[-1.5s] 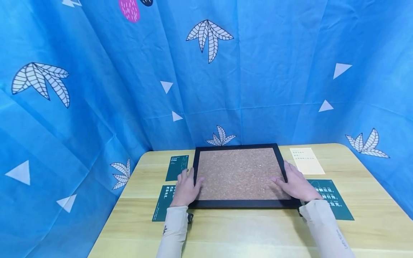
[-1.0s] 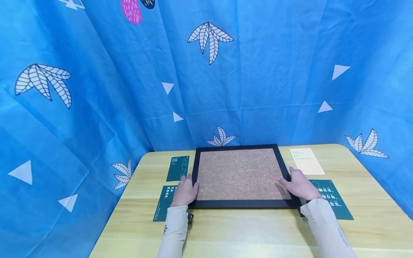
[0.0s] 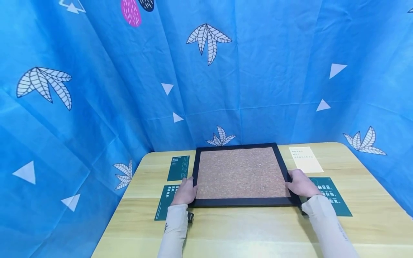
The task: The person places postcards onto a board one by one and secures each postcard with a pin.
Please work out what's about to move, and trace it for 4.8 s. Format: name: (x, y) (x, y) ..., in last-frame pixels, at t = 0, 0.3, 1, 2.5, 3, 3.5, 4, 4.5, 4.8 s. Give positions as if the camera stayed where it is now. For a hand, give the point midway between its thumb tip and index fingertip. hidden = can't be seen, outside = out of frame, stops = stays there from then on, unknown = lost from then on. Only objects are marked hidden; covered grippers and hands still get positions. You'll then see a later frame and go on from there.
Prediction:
black-framed cork board: (240, 173) (241, 173) (241, 176) (244, 189) (245, 190) (245, 190) (245, 194) stops
left hand: (192, 181) (192, 181) (192, 185) (191, 199) (191, 201) (191, 202) (191, 205) (188, 199) (187, 188)
right hand: (283, 183) (286, 179) (287, 182) (296, 196) (297, 197) (297, 197) (298, 201) stops

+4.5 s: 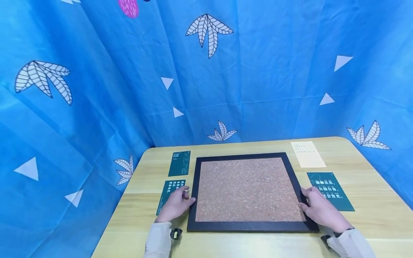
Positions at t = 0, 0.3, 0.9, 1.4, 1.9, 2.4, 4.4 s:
left hand: (189, 193) (188, 183) (194, 184) stops
right hand: (300, 197) (299, 197) (299, 198) (298, 196) (305, 182) (318, 166) (316, 163)

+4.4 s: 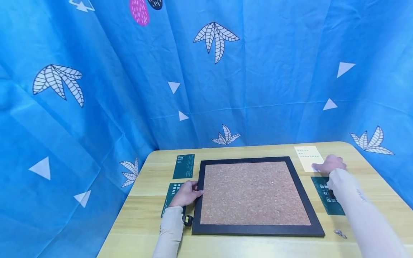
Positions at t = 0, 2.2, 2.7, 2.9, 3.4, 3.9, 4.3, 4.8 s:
cream postcard: (310, 158) (310, 159) (308, 156) (306, 156) (298, 154) (288, 154) (280, 157) (268, 164)
right hand: (320, 167) (323, 164) (322, 161) (321, 160) (312, 157) (301, 158) (291, 161) (278, 167)

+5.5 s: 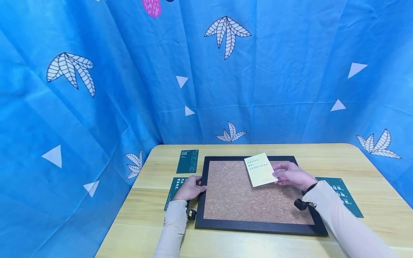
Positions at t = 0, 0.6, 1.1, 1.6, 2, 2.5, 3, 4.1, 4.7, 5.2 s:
cream postcard: (260, 170) (255, 175) (252, 175) (245, 176) (239, 177) (232, 177) (228, 177) (223, 176) stops
right hand: (270, 173) (264, 177) (261, 179) (254, 179) (249, 180) (241, 181) (236, 181) (232, 182) stops

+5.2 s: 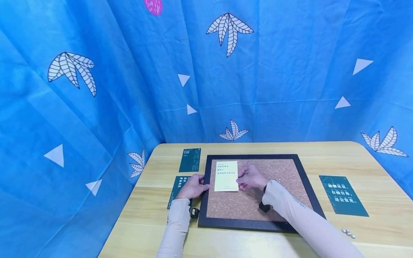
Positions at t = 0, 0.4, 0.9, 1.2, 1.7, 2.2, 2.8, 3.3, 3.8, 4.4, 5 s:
left hand: (205, 181) (205, 181) (205, 181) (205, 181) (205, 181) (205, 181) (206, 181) (205, 179) (211, 178) (215, 182) (215, 182)

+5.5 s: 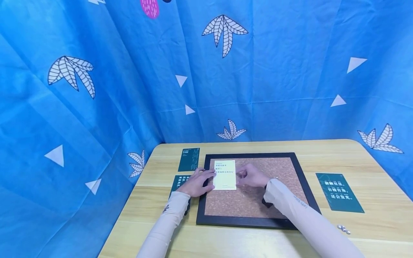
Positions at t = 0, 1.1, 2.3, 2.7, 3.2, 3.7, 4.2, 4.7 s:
right hand: (233, 179) (280, 179) (333, 214) (337, 228) (337, 232) (339, 232) (335, 226) (332, 219)

